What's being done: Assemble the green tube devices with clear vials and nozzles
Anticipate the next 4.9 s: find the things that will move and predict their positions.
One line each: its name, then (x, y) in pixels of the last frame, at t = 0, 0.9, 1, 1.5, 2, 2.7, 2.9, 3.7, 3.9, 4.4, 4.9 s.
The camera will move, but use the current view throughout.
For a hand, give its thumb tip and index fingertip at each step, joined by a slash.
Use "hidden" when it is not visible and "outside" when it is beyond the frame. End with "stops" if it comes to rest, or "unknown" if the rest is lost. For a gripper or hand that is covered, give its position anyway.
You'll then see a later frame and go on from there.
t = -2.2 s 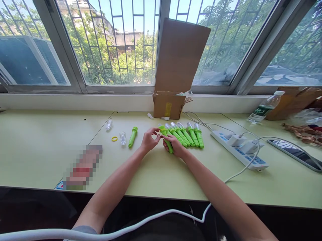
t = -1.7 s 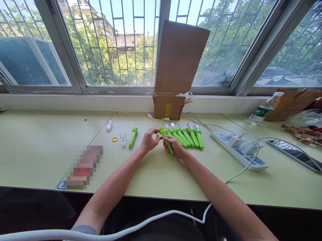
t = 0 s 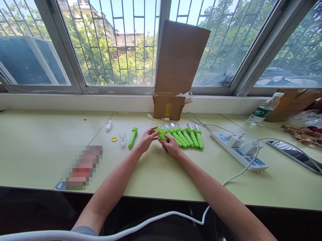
green plastic tube: (163, 139) (164, 141) (164, 141) (164, 142) (162, 142) (161, 144) (161, 144) (161, 144) (160, 145) (152, 137) (149, 139)
left hand: (160, 132)/(160, 128) (159, 133)/(160, 129) (159, 133)/(160, 129) (159, 132)/(161, 130) (162, 134)/(165, 134) (164, 137)/(163, 141) (164, 137)/(163, 141) (165, 137)/(164, 141) (165, 137)/(164, 141) (154, 128)/(153, 133) (156, 130)/(153, 135)
right hand: (159, 140)/(161, 142) (161, 139)/(162, 142) (161, 139)/(161, 141) (162, 139)/(160, 141) (160, 139)/(159, 141) (155, 143)/(158, 146) (155, 144)/(158, 147) (154, 143)/(157, 148) (154, 143)/(157, 148) (163, 133)/(161, 135) (164, 123)/(164, 123)

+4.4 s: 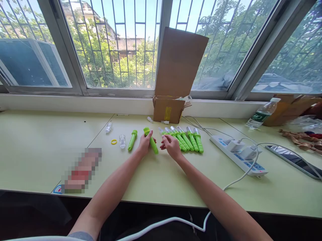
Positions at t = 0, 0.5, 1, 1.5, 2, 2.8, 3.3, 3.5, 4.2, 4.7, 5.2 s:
white translucent nozzle: (166, 122) (166, 122) (166, 122) (164, 122) (163, 123) (160, 117) (160, 122) (158, 125) (162, 135) (166, 133) (171, 131)
left hand: (154, 131)/(153, 136) (156, 133)/(153, 138) (157, 133)/(153, 138) (157, 134)/(154, 137) (157, 134)/(154, 137) (158, 134)/(154, 138) (158, 134)/(154, 139) (158, 134)/(154, 139) (161, 138)/(157, 141) (161, 134)/(159, 138) (160, 136)/(158, 130)
right hand: (162, 136)/(161, 138) (164, 126)/(164, 126) (168, 125)/(169, 122) (168, 125)/(166, 123) (164, 124)/(164, 122) (162, 120)/(159, 119) (164, 125)/(162, 122) (163, 129)/(160, 124) (160, 138)/(161, 136) (165, 135)/(165, 134) (170, 133)/(172, 128)

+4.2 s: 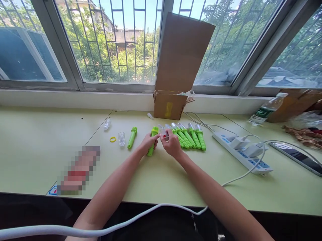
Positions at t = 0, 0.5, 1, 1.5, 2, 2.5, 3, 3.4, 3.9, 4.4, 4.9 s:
green plastic tube: (152, 142) (154, 142) (153, 134) (153, 135) (155, 136) (157, 136) (158, 135) (159, 134) (167, 133) stops
white translucent nozzle: (164, 133) (168, 131) (174, 128) (169, 130) (168, 130) (169, 129) (155, 120) (153, 120) (166, 118) stops
left hand: (162, 135)/(158, 139) (162, 131)/(160, 135) (161, 134)/(160, 127) (163, 138)/(163, 131) (161, 138)/(162, 131) (162, 137)/(164, 130) (160, 133)/(158, 129) (161, 132)/(158, 130) (160, 135)/(160, 128) (156, 135)/(159, 131) (148, 131)/(151, 128)
right hand: (161, 136)/(162, 134) (167, 132)/(166, 131) (172, 130)/(174, 124) (169, 131)/(174, 126) (165, 132)/(169, 128) (162, 134)/(168, 125) (160, 136)/(164, 127) (157, 141)/(157, 134) (163, 135)/(164, 135) (163, 135)/(166, 138) (163, 135)/(166, 139)

